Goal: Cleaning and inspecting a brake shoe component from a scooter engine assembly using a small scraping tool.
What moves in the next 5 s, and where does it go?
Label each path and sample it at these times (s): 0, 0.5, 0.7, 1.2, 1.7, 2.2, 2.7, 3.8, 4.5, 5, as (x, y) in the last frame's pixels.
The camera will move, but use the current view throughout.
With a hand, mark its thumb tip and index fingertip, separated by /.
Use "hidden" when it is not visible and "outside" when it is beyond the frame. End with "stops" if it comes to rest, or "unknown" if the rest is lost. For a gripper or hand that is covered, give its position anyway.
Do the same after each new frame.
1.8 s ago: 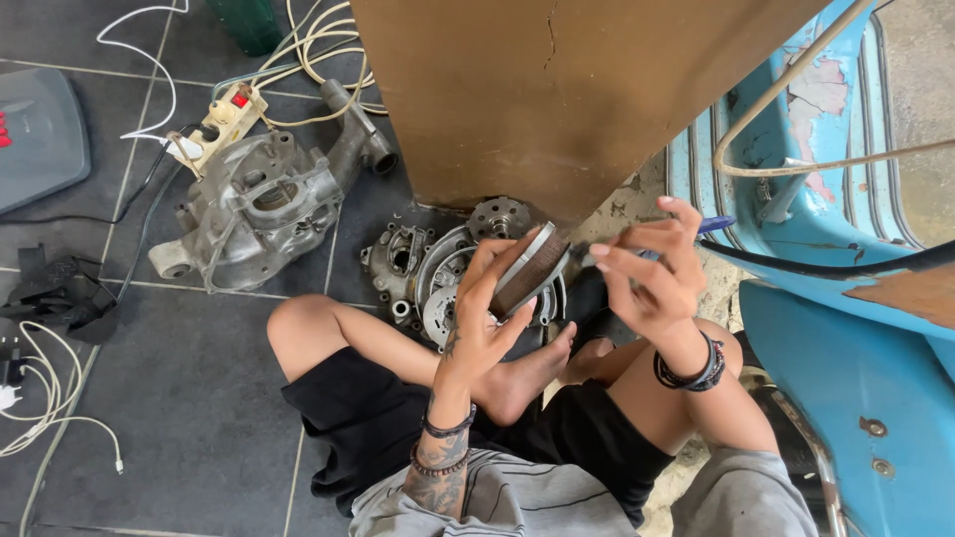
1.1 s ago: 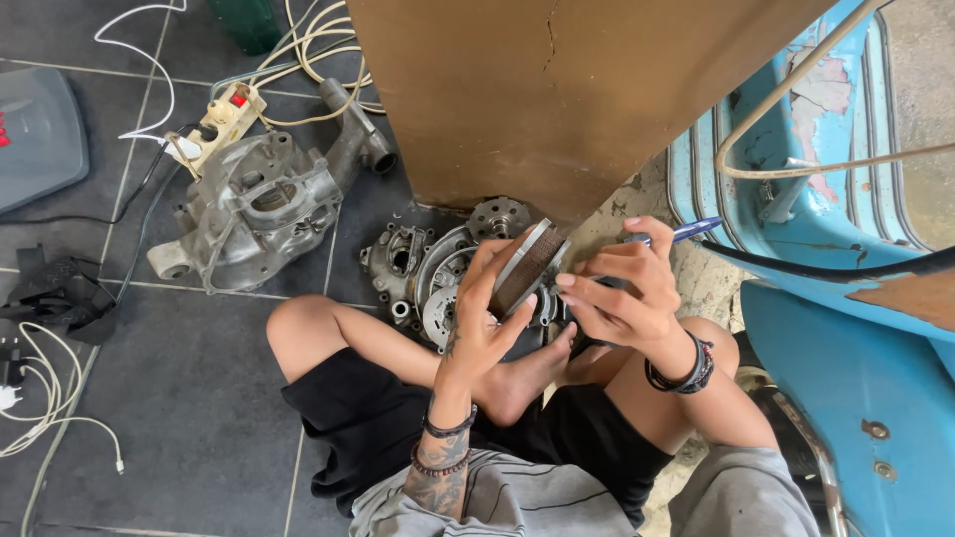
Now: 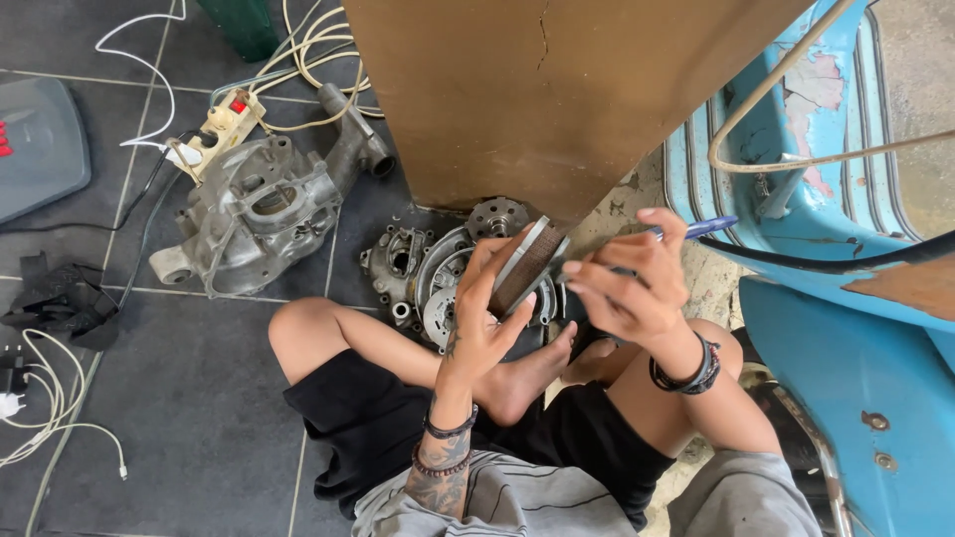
oval metal air filter with brown sides: (528, 267) (526, 270) (524, 270) (522, 275) (503, 266) (481, 255) (504, 270) (539, 305) (529, 299) (532, 300)
toothbrush with blue handle: (648, 242) (646, 239) (641, 243) (608, 256) (584, 263) (558, 276) (588, 237) (635, 220) (631, 225) (621, 238)
left hand: (534, 289)/(533, 233) (538, 294)/(535, 239) (535, 292)/(533, 240) (536, 309)/(534, 262) (530, 305)/(512, 246) (527, 283)/(501, 251) (512, 284)/(504, 247) (527, 313)/(528, 232) stops
right hand: (571, 270)/(565, 268) (581, 261)/(579, 251) (566, 272)/(563, 267) (579, 258)/(572, 239) (563, 261)/(556, 247) (527, 283)/(535, 266) (568, 246)/(577, 239) (593, 255)/(602, 239) (580, 267)/(600, 247) (576, 280)/(593, 256)

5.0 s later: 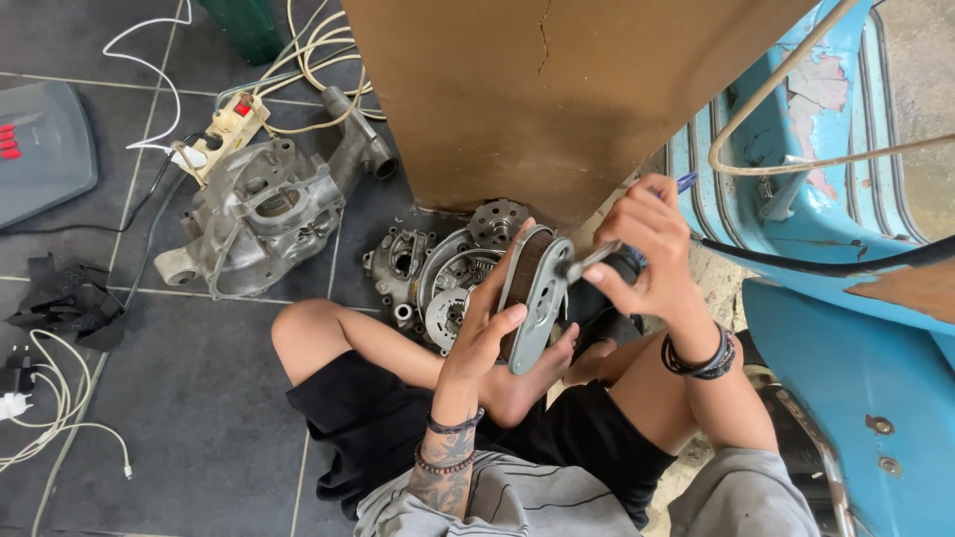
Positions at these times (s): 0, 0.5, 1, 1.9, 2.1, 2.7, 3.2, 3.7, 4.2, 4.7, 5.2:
oval metal air filter with brown sides: (536, 298) (536, 300) (538, 299) (534, 305) (532, 301) (529, 302) (493, 281) (509, 293) (512, 294) stops
toothbrush with blue handle: (624, 236) (619, 246) (646, 226) (628, 241) (624, 242) (616, 237) (566, 266) (576, 286) (583, 267) (581, 297) (586, 271)
left hand: (526, 306)/(532, 229) (527, 307)/(534, 231) (529, 311)/(534, 234) (526, 310)/(534, 234) (522, 304)/(530, 232) (520, 309)/(524, 232) (489, 280)/(453, 218) (503, 260)/(508, 218) (503, 288)/(503, 232) (503, 288)/(506, 223) (503, 291)/(510, 229)
right hand: (579, 278)/(596, 254) (576, 289)/(595, 265) (581, 264)/(611, 243) (575, 280)/(597, 258) (572, 280)/(595, 259) (582, 263)/(577, 237) (573, 263)/(532, 253) (564, 291)/(544, 288) (578, 276)/(551, 270) (572, 299)/(546, 296) (577, 281)/(553, 273)

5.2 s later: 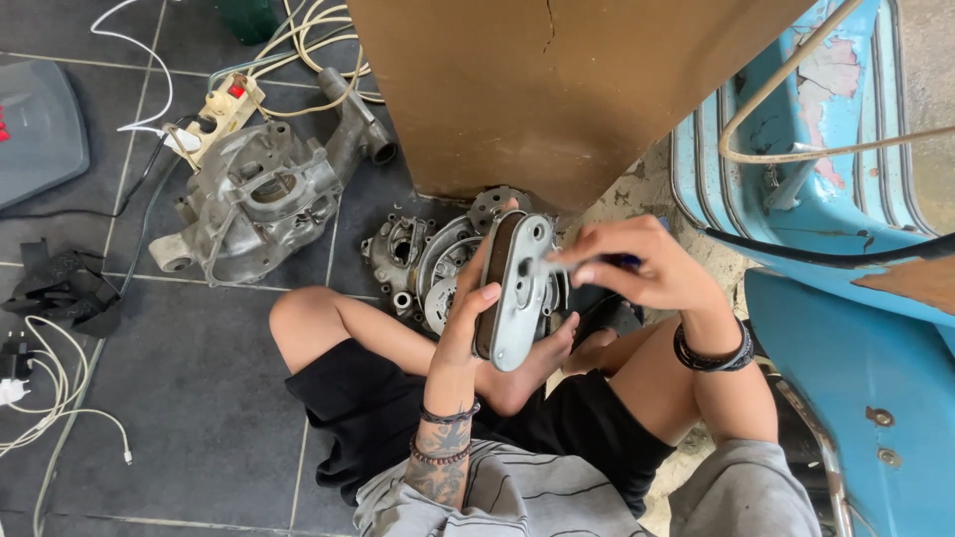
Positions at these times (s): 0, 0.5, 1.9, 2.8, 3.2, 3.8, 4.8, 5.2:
oval metal air filter with brown sides: (513, 289) (513, 293) (505, 264) (514, 274) (516, 281) (530, 295) (518, 284) (493, 337)
toothbrush with blue handle: (586, 263) (585, 273) (583, 271) (589, 271) (588, 265) (605, 270) (592, 269) (562, 292)
left hand: (502, 282)/(510, 218) (500, 286)/(509, 225) (524, 291)/(474, 212) (536, 301)/(490, 217) (509, 276)/(526, 256) (501, 267)/(541, 297) (492, 239)/(537, 280) (483, 321)/(509, 298)
right hand: (577, 273)/(552, 264) (575, 285)/(551, 281) (575, 278)/(557, 274) (582, 276)/(566, 275) (574, 273)/(565, 276) (588, 289)/(586, 287) (573, 281)/(567, 282) (564, 315)/(524, 275)

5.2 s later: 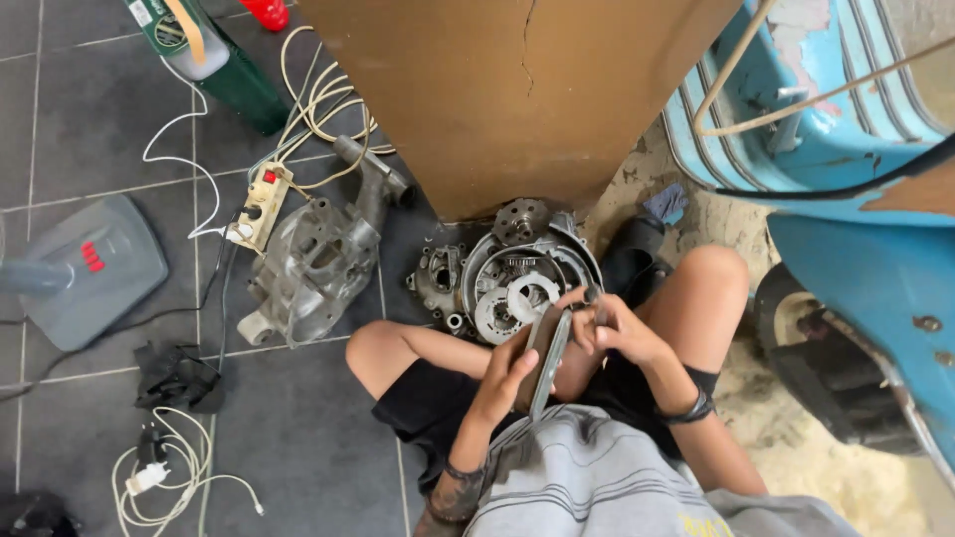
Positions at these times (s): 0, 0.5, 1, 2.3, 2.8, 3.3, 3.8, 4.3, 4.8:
oval metal air filter with brown sides: (546, 362) (517, 354) (528, 329) (555, 292) (542, 308) (549, 303) (546, 309) (552, 319) (552, 324)
toothbrush with blue handle: (594, 310) (556, 322) (580, 311) (607, 307) (595, 305) (596, 314) (595, 340) (612, 316) (606, 326)
left hand: (535, 353)/(551, 325) (516, 370)/(522, 321) (511, 350)/(510, 297) (550, 299)/(512, 257) (513, 281)/(537, 285) (546, 290)/(541, 244) (570, 315)/(548, 259) (526, 306)/(543, 253) (526, 301)/(548, 260)
right hand: (601, 332)/(558, 300) (545, 355)/(528, 315) (560, 330)/(551, 303) (594, 342)/(584, 286) (603, 303)/(584, 295) (603, 310)/(595, 323) (598, 343)/(590, 354) (606, 318)/(597, 324) (610, 324)/(601, 332)

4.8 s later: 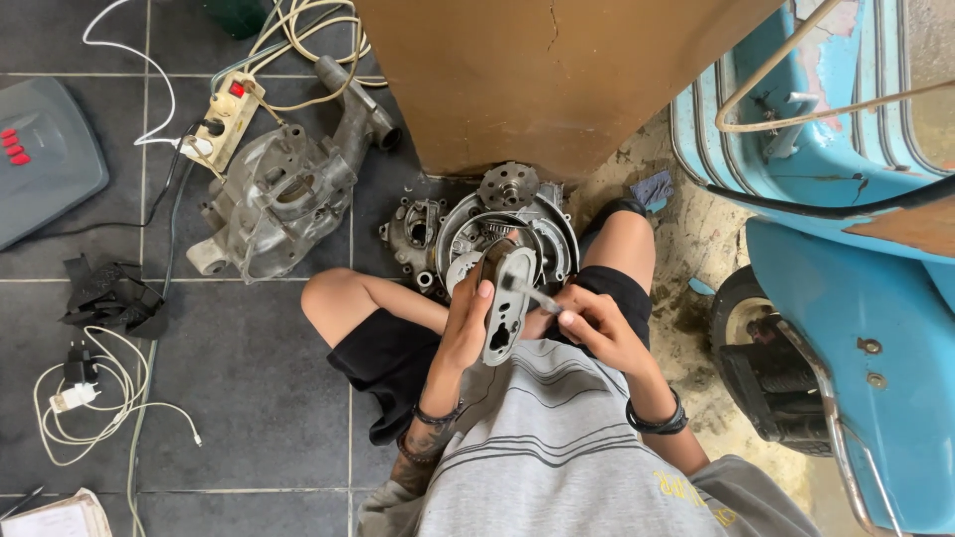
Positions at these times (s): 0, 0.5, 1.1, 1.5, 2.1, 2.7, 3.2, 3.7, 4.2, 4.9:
oval metal air filter with brown sides: (506, 303) (513, 306) (522, 307) (585, 326) (659, 345) (658, 345) (643, 333) (625, 333) (586, 324) (540, 305)
toothbrush with blue handle: (561, 310) (572, 295) (577, 303) (672, 281) (726, 323) (743, 305) (696, 307) (711, 289) (642, 288) (611, 274)
left hand: (483, 276)/(513, 236) (502, 289)/(518, 240) (510, 290)/(532, 244) (579, 298)/(585, 231) (642, 318)/(667, 248) (654, 315)/(674, 259) (633, 305)/(655, 248) (612, 301)/(636, 242) (573, 294)/(594, 236) (518, 281)/(539, 218)
right hand: (565, 309)/(554, 316) (574, 299)/(563, 305) (579, 307)/(569, 312) (664, 282)/(648, 271) (722, 321)/(713, 314) (729, 299)/(729, 307) (690, 305)/(694, 306) (693, 301)/(690, 288) (642, 295)/(639, 279) (604, 283)/(607, 273)

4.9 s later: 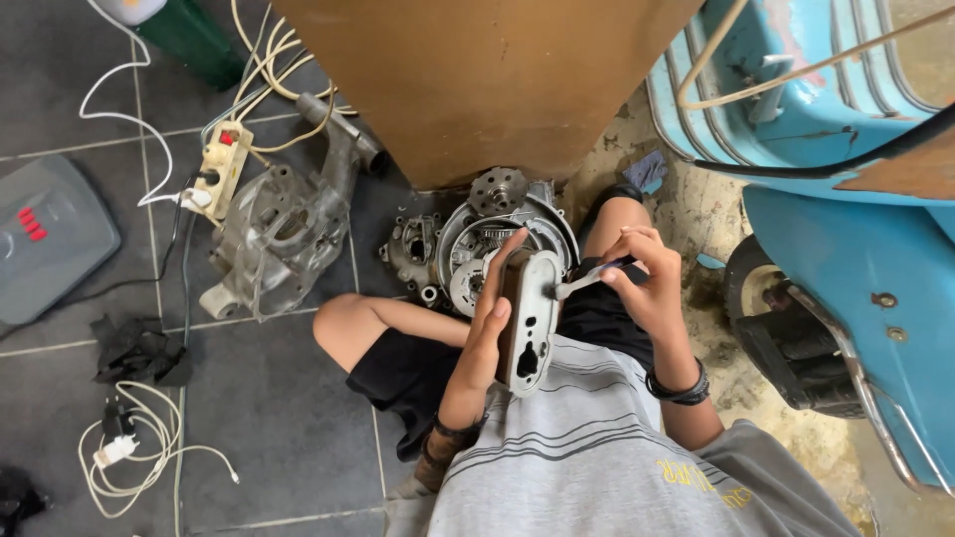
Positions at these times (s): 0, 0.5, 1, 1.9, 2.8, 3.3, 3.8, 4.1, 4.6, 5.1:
oval metal air filter with brown sides: (530, 319) (526, 314) (526, 313) (530, 318) (502, 288) (489, 284) (486, 274) (493, 282) (463, 271) (462, 270)
toothbrush with blue handle: (603, 273) (587, 289) (605, 261) (583, 300) (559, 306) (557, 314) (554, 309) (562, 313) (548, 331) (541, 327)
left hand: (501, 299)/(518, 230) (500, 296)/(517, 224) (503, 295)/(517, 223) (518, 306)/(511, 231) (499, 289)/(448, 226) (464, 278)/(451, 222) (461, 265)/(445, 208) (470, 274)/(450, 211) (434, 268)/(418, 212) (456, 278)/(413, 215)
right hand: (596, 284)/(600, 271) (587, 296)/(595, 275) (597, 278)/(609, 253) (583, 301)/(583, 288) (575, 320)/(555, 286) (564, 320)/(544, 303) (556, 322)/(542, 296) (586, 324)/(560, 293) (549, 337)/(535, 309) (561, 334)/(530, 311)

